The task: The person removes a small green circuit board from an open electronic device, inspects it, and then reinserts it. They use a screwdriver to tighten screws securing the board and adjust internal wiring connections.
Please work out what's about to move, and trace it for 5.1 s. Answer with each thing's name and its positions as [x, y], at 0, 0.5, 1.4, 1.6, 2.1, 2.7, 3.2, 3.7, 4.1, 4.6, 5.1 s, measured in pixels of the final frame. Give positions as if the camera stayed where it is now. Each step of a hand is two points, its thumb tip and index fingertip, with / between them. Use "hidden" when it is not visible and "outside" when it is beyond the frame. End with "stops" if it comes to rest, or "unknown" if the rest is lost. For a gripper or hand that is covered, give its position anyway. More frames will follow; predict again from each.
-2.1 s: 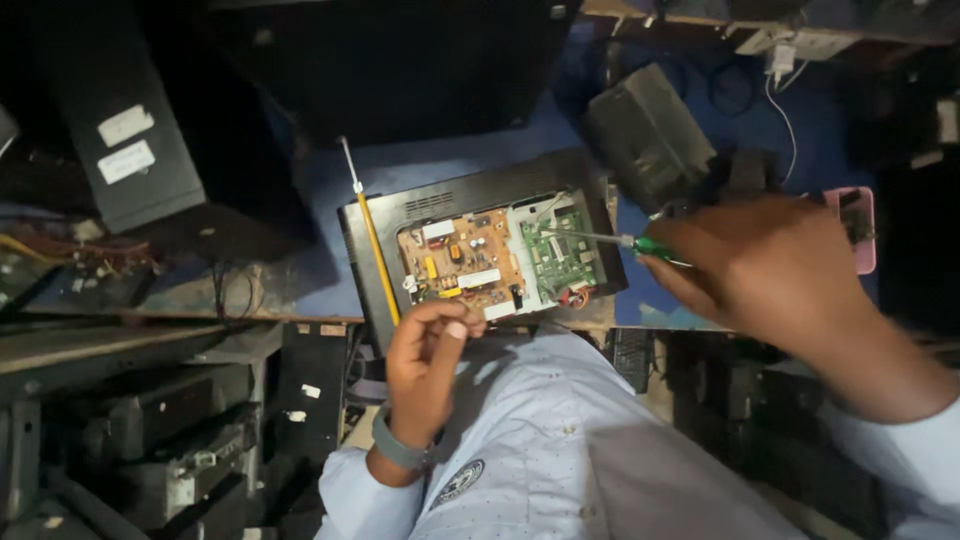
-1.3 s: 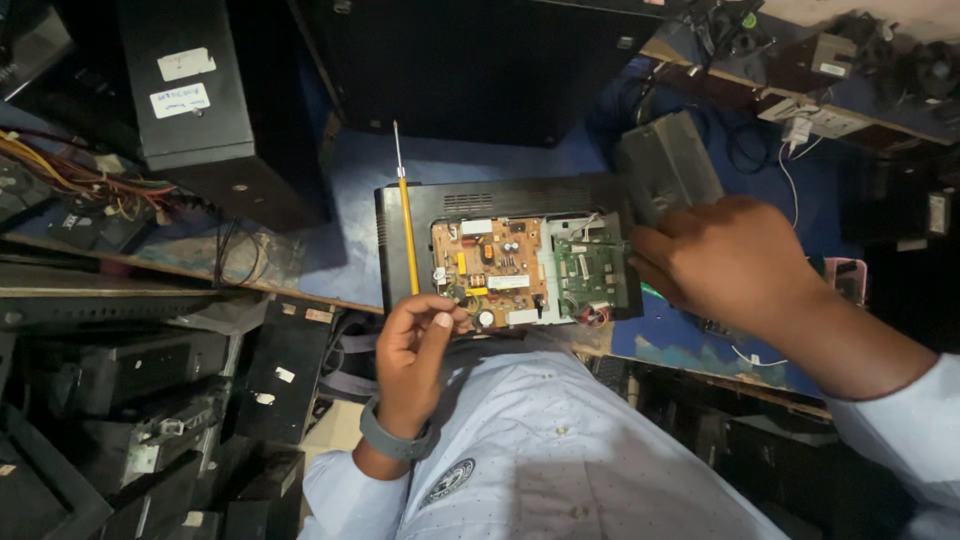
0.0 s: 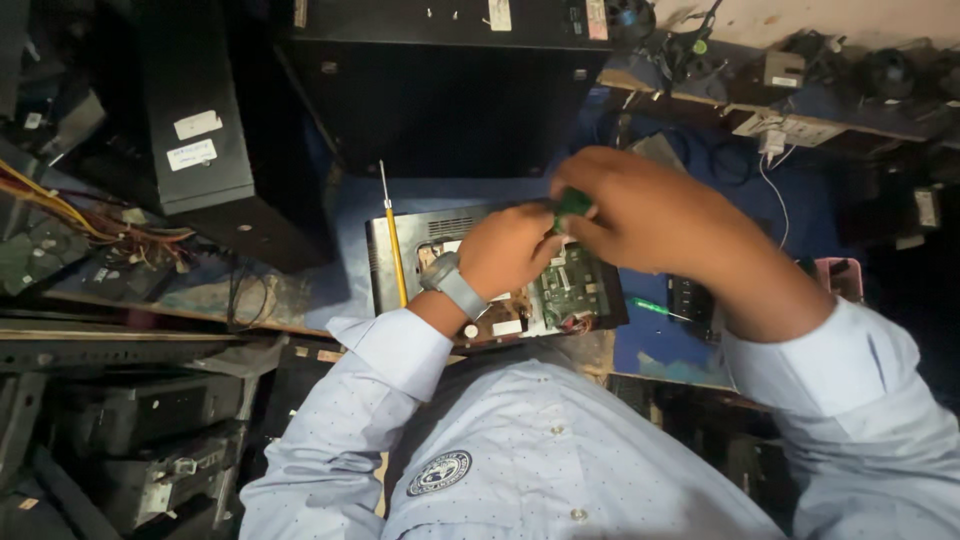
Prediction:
large green-handled screwdriver: [567, 210] [573, 213] [564, 209] [571, 204] [570, 215] [575, 215] [571, 213] [571, 212] [556, 219] [552, 223] [545, 216]
left hand: [564, 244]/[557, 230] [572, 248]/[563, 229] [568, 240]/[563, 205] [563, 230]/[561, 198] [567, 244]/[557, 218] [566, 240]/[563, 210] [564, 245]/[556, 213] [570, 245]/[559, 211] [566, 242]/[555, 203] [562, 235]/[553, 176] [554, 233]/[545, 216]
right hand: [569, 225]/[563, 196] [558, 236]/[579, 189] [548, 221]/[579, 194] [546, 213]/[596, 193] [535, 227]/[574, 198] [547, 226]/[571, 198] [539, 221]/[586, 198] [540, 219]/[588, 204] [561, 236]/[545, 201] [557, 237]/[547, 200] [546, 223]/[546, 195]

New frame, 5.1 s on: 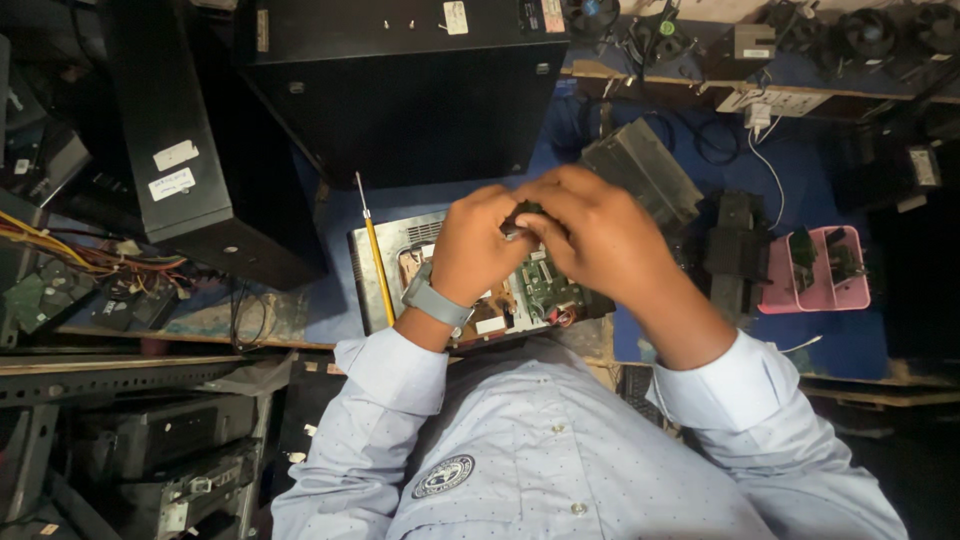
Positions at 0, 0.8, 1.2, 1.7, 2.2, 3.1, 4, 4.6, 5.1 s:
large green-handled screwdriver: [523, 214] [530, 204] [537, 204] [544, 209] [553, 236] [736, 364] [772, 382] [742, 356] [723, 365]
left hand: [536, 230]/[526, 215] [543, 228]/[529, 207] [539, 223]/[527, 216] [536, 228]/[539, 211] [539, 245]/[539, 225] [645, 355]/[642, 353] [705, 325]/[704, 319] [663, 337]/[664, 325] [648, 350]/[653, 339]
right hand: [522, 221]/[520, 194] [538, 215]/[525, 179] [535, 217]/[541, 182] [543, 215]/[553, 183] [543, 240]/[555, 210] [756, 393]/[737, 368] [800, 400]/[782, 381] [754, 370]/[742, 350] [736, 373]/[719, 363]

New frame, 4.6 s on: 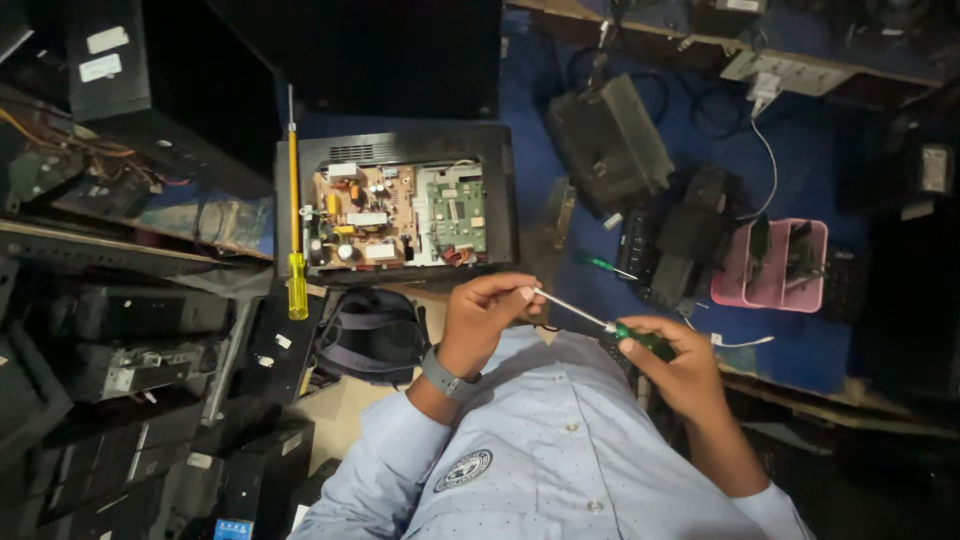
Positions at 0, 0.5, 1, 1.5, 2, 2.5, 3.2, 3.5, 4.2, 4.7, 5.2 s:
large green-handled screwdriver: [609, 327] [588, 333] [551, 325] [513, 312] [489, 273] [381, 240] [383, 230] stops
left hand: [525, 293]/[534, 281] [504, 303]/[511, 292] [463, 290]/[472, 280] [411, 273]/[421, 236] [339, 250]/[340, 230] [341, 258]/[343, 238] [330, 258]/[334, 241] stops
right hand: [624, 344]/[622, 323] [611, 345]/[602, 333] [578, 331]/[565, 335] [533, 314]/[523, 313] [498, 296]/[507, 263] [399, 261]/[396, 240] [401, 245]/[399, 233] [400, 243]/[401, 236] [389, 243]/[398, 228] stops

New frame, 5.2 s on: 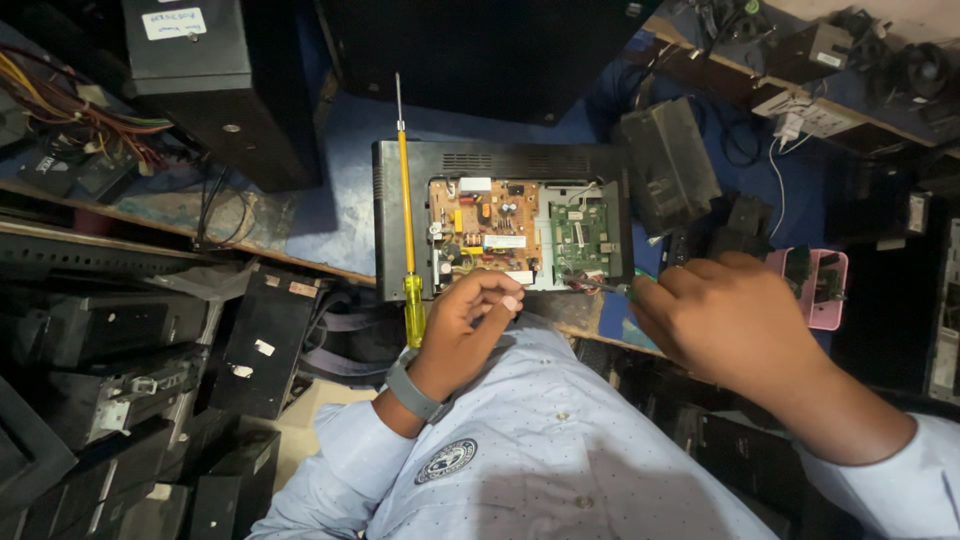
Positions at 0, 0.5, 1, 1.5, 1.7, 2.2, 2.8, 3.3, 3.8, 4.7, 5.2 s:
large green-handled screwdriver: [626, 288] [617, 282] [611, 259] [605, 228] [630, 267] [636, 252] [615, 265] [607, 260] [622, 260] [607, 272] [606, 287]
left hand: [512, 304]/[515, 290] [531, 301]/[536, 285] [571, 279]/[579, 253] [609, 279]/[596, 260] [613, 278]/[605, 258] [620, 277]/[625, 223] [614, 281]/[625, 234] [604, 272]/[613, 240] [602, 281]/[631, 213] [597, 283]/[597, 221] [587, 286]/[586, 225]
right hand: [636, 311]/[651, 295] [641, 298]/[650, 289] [645, 275]/[642, 265] [616, 257]/[623, 227] [643, 284]/[624, 244] [625, 280]/[648, 232] [624, 289]/[634, 243] [620, 282]/[623, 233] [590, 280]/[634, 243] [606, 289]/[600, 249] [632, 308]/[620, 270]

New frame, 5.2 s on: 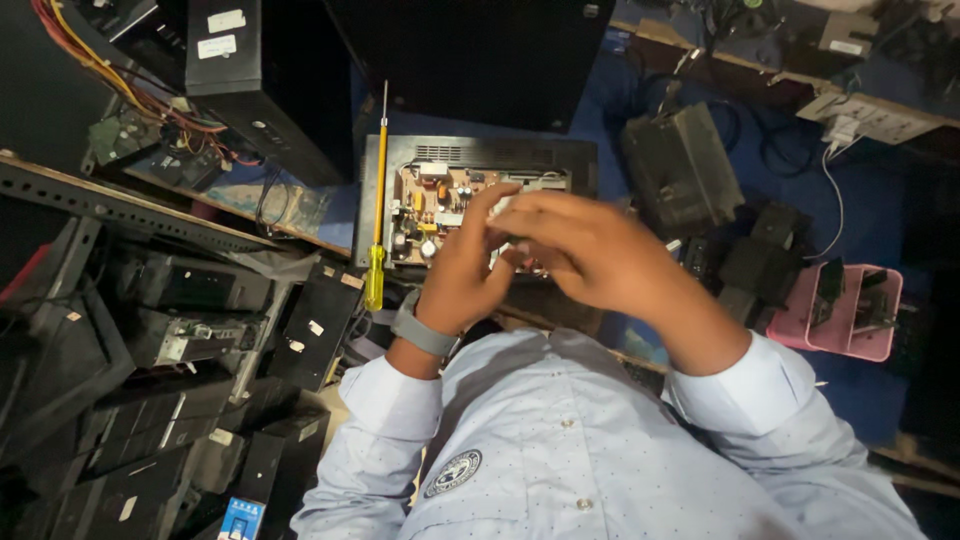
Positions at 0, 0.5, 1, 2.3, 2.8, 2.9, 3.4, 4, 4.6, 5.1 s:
large green-handled screwdriver: [518, 243] [526, 230] [512, 238] [517, 214] [519, 225] [521, 225] [518, 226] [519, 222] [520, 229] [522, 232]
left hand: [520, 251]/[509, 187] [522, 248]/[500, 193] [523, 244]/[514, 219] [514, 238]/[507, 200] [506, 246]/[515, 218] [508, 245]/[514, 220] [519, 243]/[515, 215] [519, 243]/[511, 217] [515, 254]/[511, 236] [515, 255]/[515, 231]
right hand: [529, 258]/[504, 213] [504, 255]/[513, 209] [513, 250]/[499, 215] [497, 233]/[506, 192] [490, 237]/[507, 204] [500, 247]/[501, 207] [513, 246]/[503, 208] [496, 240]/[515, 199] [507, 250]/[514, 206] [495, 256]/[520, 211]

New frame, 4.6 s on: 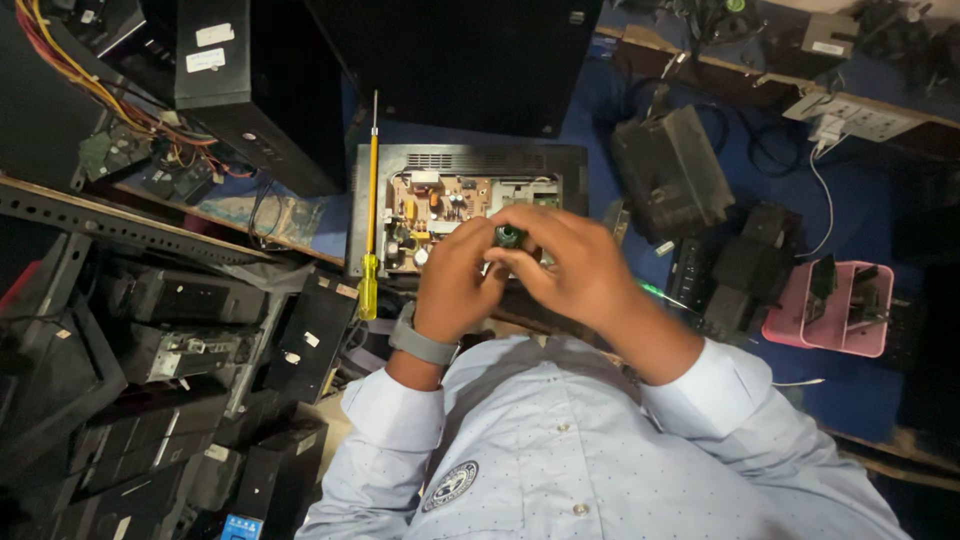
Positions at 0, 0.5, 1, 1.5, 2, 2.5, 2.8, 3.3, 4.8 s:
large green-handled screwdriver: [507, 237] [509, 240] [506, 248] [590, 221] [626, 305] hidden hidden hidden hidden
left hand: [504, 262]/[499, 244] [504, 262]/[503, 239] [504, 266]/[512, 243] [453, 248]/[455, 202] [348, 209]/[347, 195] [357, 205]/[356, 191] [349, 201]/[346, 188] [460, 269]/[466, 253] [495, 312]/[500, 293]
right hand: [494, 257]/[499, 214] [482, 264]/[506, 219] [501, 267]/[503, 226] [651, 238]/[686, 212] [621, 329]/[636, 317] [603, 308]/[618, 290] [606, 292]/[620, 273] [537, 289]/[535, 273] [546, 303]/[549, 292]

